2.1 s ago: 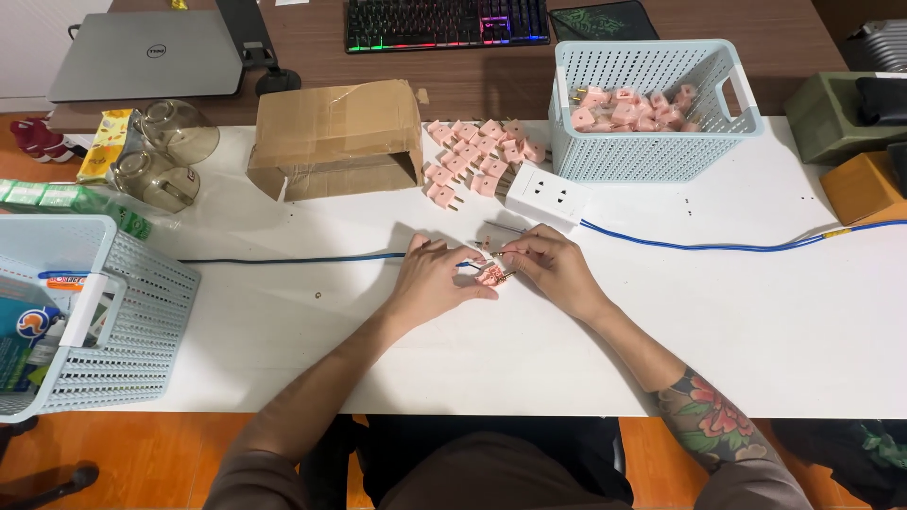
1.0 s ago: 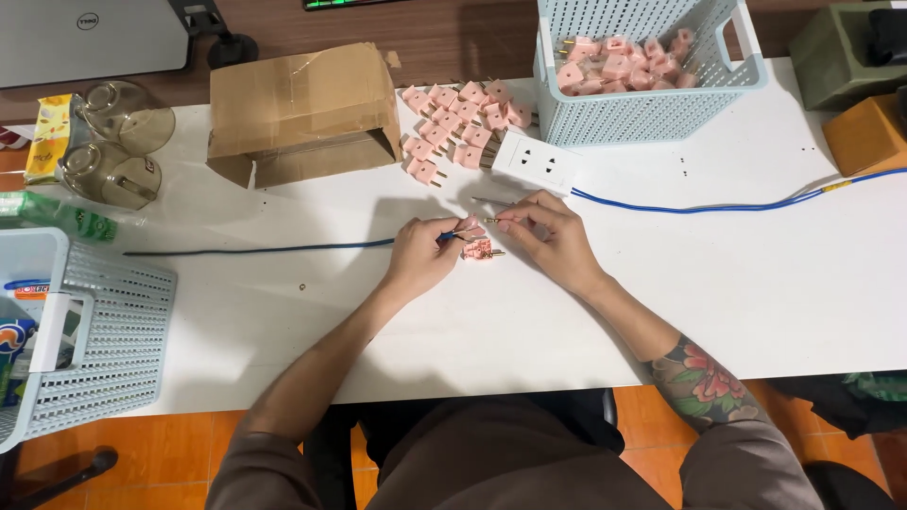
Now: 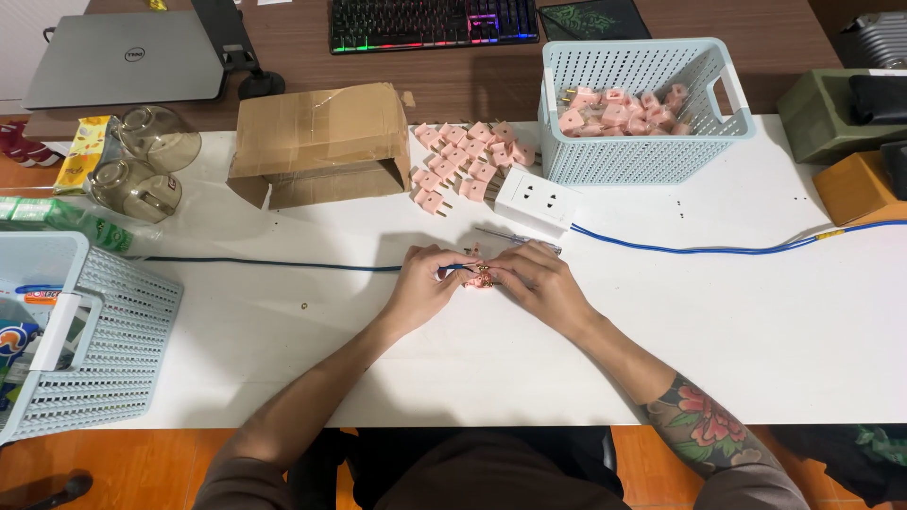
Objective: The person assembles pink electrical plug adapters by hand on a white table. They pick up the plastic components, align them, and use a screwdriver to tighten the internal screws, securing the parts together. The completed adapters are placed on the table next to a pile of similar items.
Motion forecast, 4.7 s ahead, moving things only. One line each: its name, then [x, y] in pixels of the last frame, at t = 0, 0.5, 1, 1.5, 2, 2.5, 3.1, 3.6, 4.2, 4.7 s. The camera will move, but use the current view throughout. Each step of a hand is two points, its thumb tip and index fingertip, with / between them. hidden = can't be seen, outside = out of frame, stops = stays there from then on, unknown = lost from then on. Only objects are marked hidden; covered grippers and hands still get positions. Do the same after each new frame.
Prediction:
left hand: [476, 269]/[480, 262] [475, 274]/[479, 265] [476, 274]/[480, 268] [484, 303]/[470, 266] [481, 293]/[471, 268] [469, 267]/[460, 281] [468, 268]/[458, 284] [473, 272]/[466, 284] [474, 289]/[482, 268] [472, 285]/[475, 281]
right hand: [489, 271]/[487, 265] [489, 271]/[485, 264] [486, 273]/[486, 263] [505, 259]/[505, 250] [499, 265]/[502, 257] [493, 270]/[496, 261] [490, 273]/[493, 266] stops

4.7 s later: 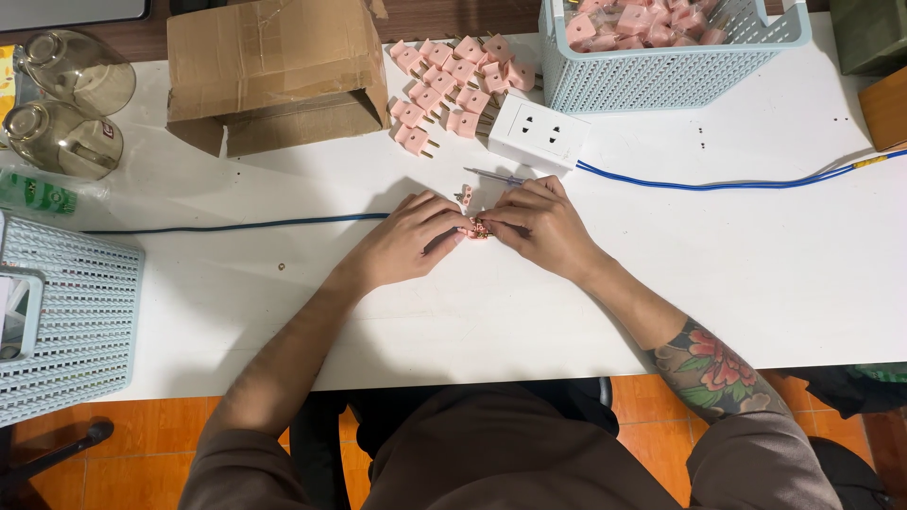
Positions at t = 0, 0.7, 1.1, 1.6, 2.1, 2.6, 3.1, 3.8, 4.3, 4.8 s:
clear-handled screwdriver: [509, 178] [509, 178] [509, 178] [509, 178] [521, 182] [559, 130] [501, 190] [499, 191] [486, 204] [485, 201]
right hand: [485, 224]/[485, 218] [493, 224]/[490, 219] [493, 226]/[487, 221] [495, 228]/[490, 226] [542, 195]/[541, 183] [551, 134]/[556, 118] [514, 185]/[497, 159] [510, 190]/[490, 163] [479, 203]/[476, 177] [475, 207]/[467, 181]

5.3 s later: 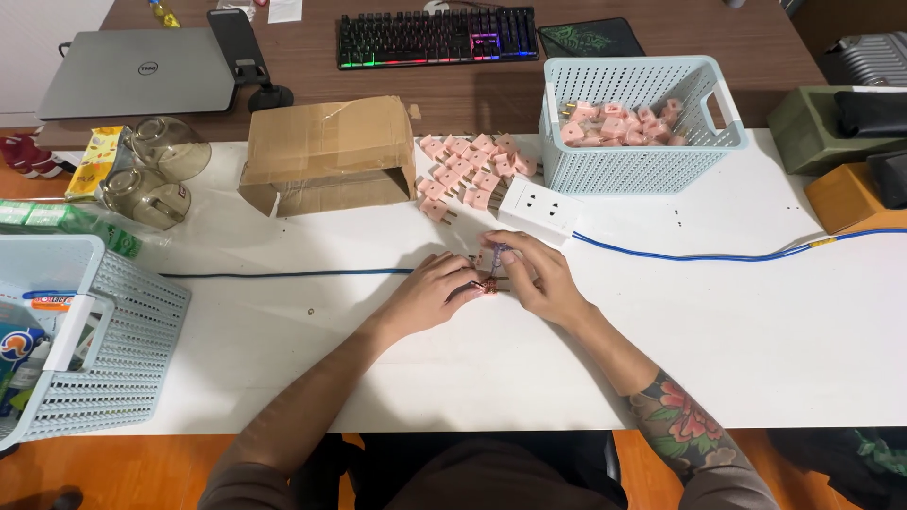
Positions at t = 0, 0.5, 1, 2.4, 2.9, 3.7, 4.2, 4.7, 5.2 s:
clear-handled screwdriver: [497, 256] [492, 259] [498, 253] [500, 261] [500, 251] [500, 253] [531, 240] [514, 247] [514, 247]
right hand: [501, 254]/[483, 236] [489, 264]/[485, 243] [494, 255]/[487, 231] [498, 255]/[478, 240] [494, 255]/[494, 234] [496, 253]/[497, 235] [547, 257]/[542, 243] [503, 275]/[507, 271] [506, 277]/[509, 272]

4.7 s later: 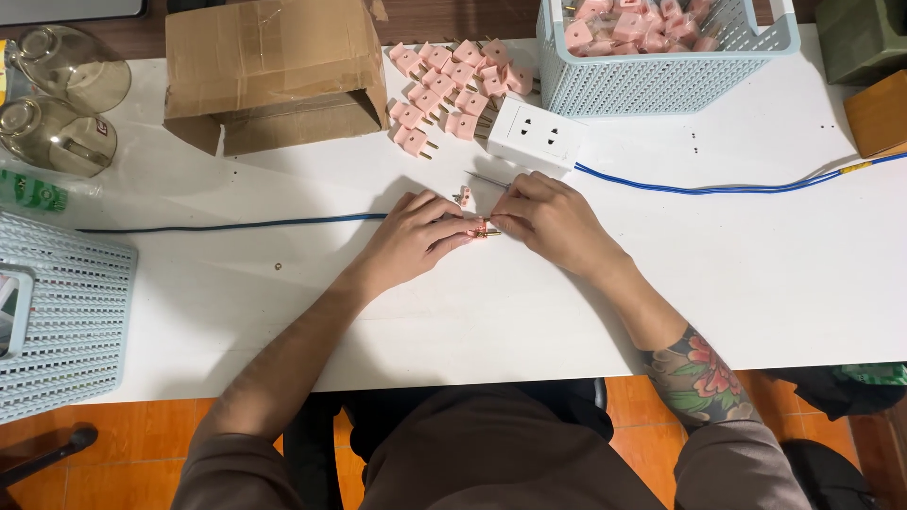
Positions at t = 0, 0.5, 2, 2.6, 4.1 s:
left hand: [470, 238]/[480, 225] [471, 240]/[475, 217] [472, 229]/[474, 230] [473, 229]/[473, 227] [468, 223]/[460, 221]
right hand: [493, 219]/[497, 213] [497, 222]/[500, 214] [485, 231]/[482, 224] [484, 235]/[481, 230] [495, 234]/[497, 226]

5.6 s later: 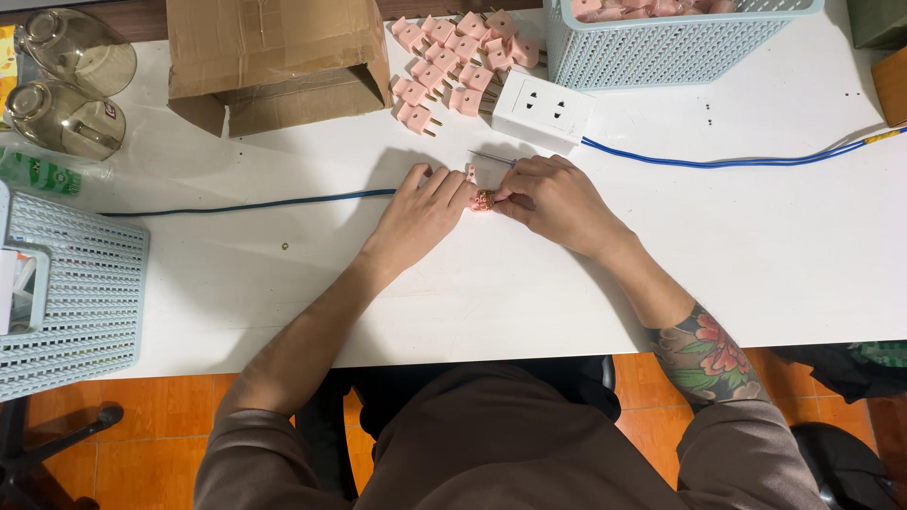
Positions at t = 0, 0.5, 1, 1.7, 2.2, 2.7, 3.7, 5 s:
clear-handled screwdriver: [510, 162] [510, 162] [510, 162] [510, 162] [510, 162] [523, 167] [519, 164] [491, 181]
left hand: [454, 202]/[460, 199] [459, 201]/[461, 199] [468, 200]/[460, 199] [470, 210]/[470, 202] [467, 206]/[479, 206] [465, 208]/[481, 207] [464, 208]/[476, 212] [466, 209]/[469, 215]
right hand: [498, 207]/[499, 201] [495, 209]/[496, 202] [492, 206]/[490, 200] [493, 210]/[492, 207] [501, 214]/[492, 211] [542, 175]/[546, 160] [523, 170]/[518, 118] [490, 190]/[478, 163]

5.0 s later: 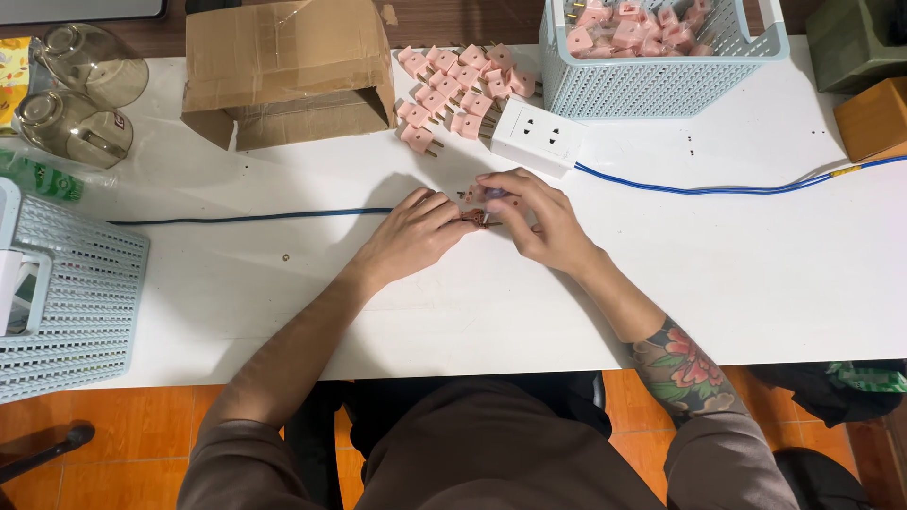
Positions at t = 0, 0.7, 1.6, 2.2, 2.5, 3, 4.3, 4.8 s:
clear-handled screwdriver: [493, 197] [489, 203] [493, 206] [493, 205] [496, 203] [495, 197] [495, 204] [530, 174]
left hand: [465, 225]/[468, 230] [465, 224]/[465, 230] [464, 224]/[468, 228] [465, 225]/[468, 228] [464, 225]/[466, 229] [466, 225]/[464, 228] [465, 225]/[467, 231] [459, 193]/[462, 180]
right hand: [491, 207]/[480, 180] [482, 212]/[476, 186] [480, 214]/[476, 190] [478, 216]/[474, 192] [483, 212]/[479, 189] [493, 209]/[483, 180] [494, 205]/[480, 179] [536, 171]/[540, 135]

